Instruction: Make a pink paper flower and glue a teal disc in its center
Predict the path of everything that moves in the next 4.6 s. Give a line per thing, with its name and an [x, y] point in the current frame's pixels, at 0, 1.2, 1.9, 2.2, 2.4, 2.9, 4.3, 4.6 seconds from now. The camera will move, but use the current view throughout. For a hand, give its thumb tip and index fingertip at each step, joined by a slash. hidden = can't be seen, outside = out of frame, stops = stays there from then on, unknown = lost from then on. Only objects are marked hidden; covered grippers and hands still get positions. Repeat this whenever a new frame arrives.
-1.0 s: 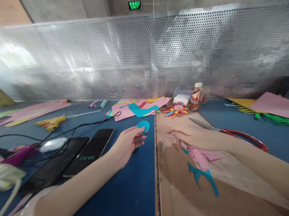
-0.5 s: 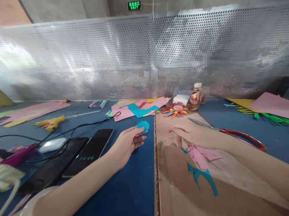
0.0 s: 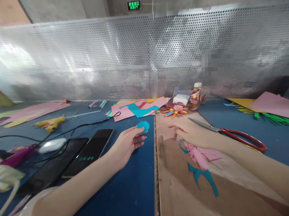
right hand: [177, 128]/[168, 128] [176, 130]/[168, 134] [174, 142]/[183, 153] [173, 144]/[183, 154] [173, 146]/[185, 156] [171, 149]/[168, 156] [170, 177]/[151, 170] [170, 177]/[152, 173]

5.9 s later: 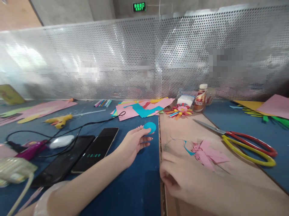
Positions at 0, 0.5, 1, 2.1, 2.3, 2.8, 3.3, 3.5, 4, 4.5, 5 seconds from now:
right hand: [171, 175]/[167, 178] [189, 169]/[184, 170] [176, 157]/[169, 159] [156, 175]/[160, 171] [156, 174]/[161, 168] [157, 173]/[159, 168] [156, 174]/[158, 169] [156, 172]/[157, 168] [156, 173]/[158, 168] [157, 173]/[158, 171] [157, 172]/[157, 171]

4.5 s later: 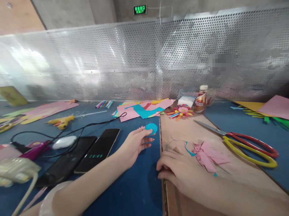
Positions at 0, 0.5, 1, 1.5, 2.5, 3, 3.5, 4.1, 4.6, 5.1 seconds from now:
right hand: [158, 174]/[159, 171] [159, 173]/[159, 171] [159, 173]/[158, 170] [161, 173]/[160, 170] [166, 171]/[158, 176] [167, 172]/[162, 178] [166, 174]/[158, 177] [164, 175]/[158, 175] [164, 169]/[157, 171] [165, 172]/[156, 171]

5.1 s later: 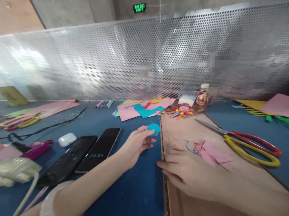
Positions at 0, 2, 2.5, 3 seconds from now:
teal paper disc: [154, 129] [155, 130] [153, 124] [144, 124]
left hand: [156, 130]/[154, 130] [157, 131]/[156, 131] [157, 126]/[154, 129] [144, 123]/[142, 128]

